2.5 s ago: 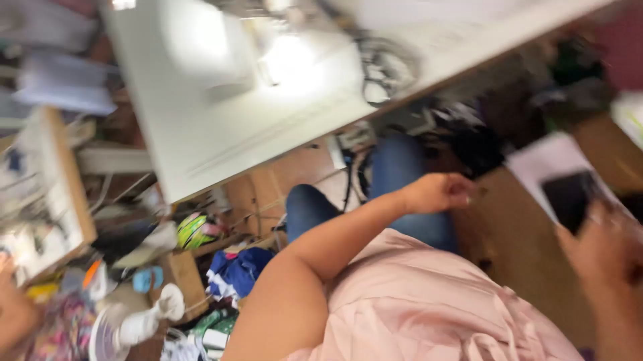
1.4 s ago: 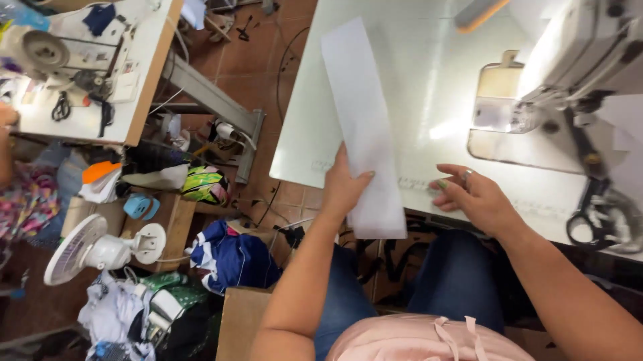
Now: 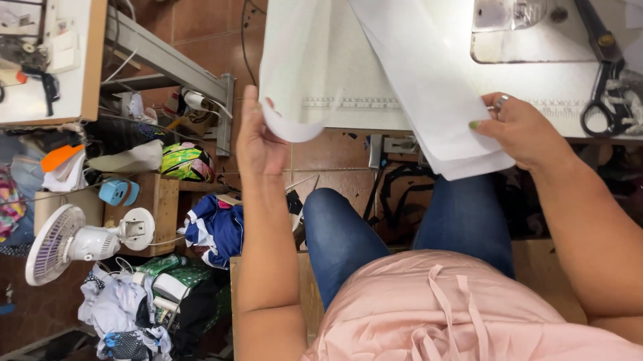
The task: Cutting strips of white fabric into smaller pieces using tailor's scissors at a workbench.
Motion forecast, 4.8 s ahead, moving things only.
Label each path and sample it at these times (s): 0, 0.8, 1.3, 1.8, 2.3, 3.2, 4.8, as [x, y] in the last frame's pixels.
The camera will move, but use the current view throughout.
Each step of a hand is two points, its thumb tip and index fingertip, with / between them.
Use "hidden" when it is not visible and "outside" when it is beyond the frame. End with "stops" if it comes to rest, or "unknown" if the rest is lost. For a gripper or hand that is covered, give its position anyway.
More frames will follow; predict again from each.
long white fabric strip: [412, 70] [401, 84] [406, 73] [405, 86] [363, 222] [304, 178] [273, 144]
left hand: [268, 105]/[248, 90] [331, 94]/[319, 69] [431, 124]/[419, 131] [245, 83]/[240, 83] [200, 171]/[161, 148] [309, 127]/[300, 144] [256, 106]/[255, 109]
right hand: [472, 122]/[471, 112] [467, 116]/[477, 97] [462, 111]/[457, 109] [498, 149]/[494, 132] [435, 161]/[413, 172] [338, 103]/[328, 91] unknown

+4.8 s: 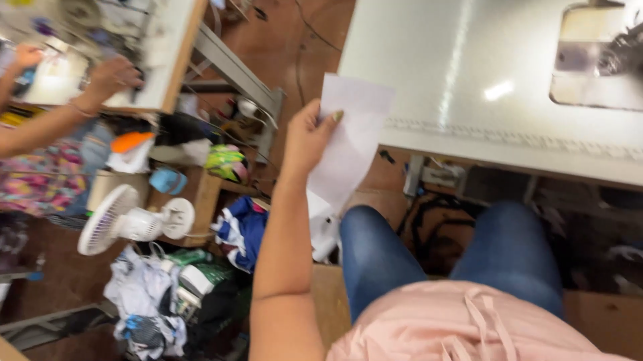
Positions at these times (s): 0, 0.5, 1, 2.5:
black tailor's scissors: hidden hidden [589, 197] [538, 179]
long white fabric strip: [347, 150] [389, 146] [417, 153] [428, 170]
left hand: [338, 113]/[336, 116] [384, 112]/[378, 120] [412, 128]/[416, 127] [422, 148]/[428, 145]

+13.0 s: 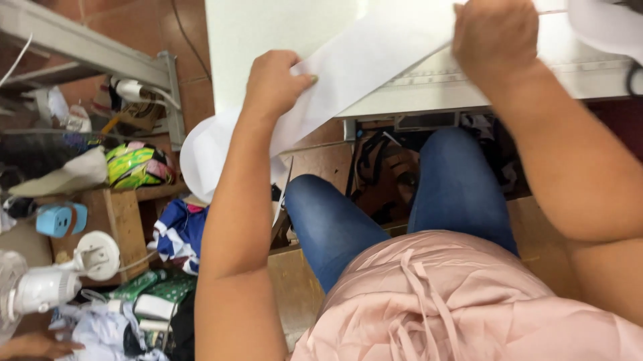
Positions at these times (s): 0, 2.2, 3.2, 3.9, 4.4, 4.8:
black tailor's scissors: [635, 78] hidden [395, 139] [384, 130] [393, 139] [584, 86]
long white fabric strip: [337, 80] [316, 98] [328, 102] [326, 110] [302, 131] [319, 113]
left hand: [312, 78]/[300, 80] [315, 74]/[305, 70] [320, 75]/[317, 74] [324, 79]/[315, 83] [311, 80]/[299, 87] [338, 37]/[328, 35]

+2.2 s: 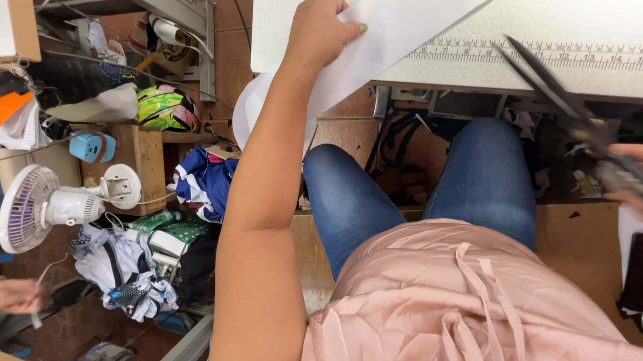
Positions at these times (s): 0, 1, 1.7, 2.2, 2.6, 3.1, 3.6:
black tailor's scissors: hidden [433, 110] [423, 99] [432, 108] outside outside outside
long white fabric strip: [357, 55] [369, 61] [365, 70] [336, 89] [359, 65] [424, 99] [433, 129]
left hand: [361, 28]/[351, 22] [366, 29]/[362, 27] [369, 34]/[359, 38] [355, 33]/[341, 39] outside [470, 8]/[457, 22] [392, 147]/[394, 140]

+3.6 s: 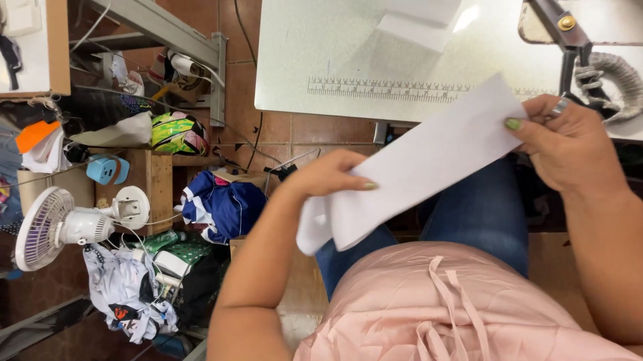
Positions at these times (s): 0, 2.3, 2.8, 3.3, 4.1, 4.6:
black tailor's scissors: [576, 42] hidden [572, 93] [536, 132] [481, 191] [479, 192]
long white fabric strip: [412, 165] [359, 104] [382, 127] [397, 133] [409, 145] [408, 148]
left hand: [373, 182]/[377, 174] [328, 95]/[318, 102] [365, 106]/[350, 116] [399, 98]/[390, 106] [417, 105]/[410, 113] [421, 107]/[410, 115]
right hand: [507, 128]/[512, 118] [503, 44]/[516, 42] [580, 117]/[596, 66] unknown

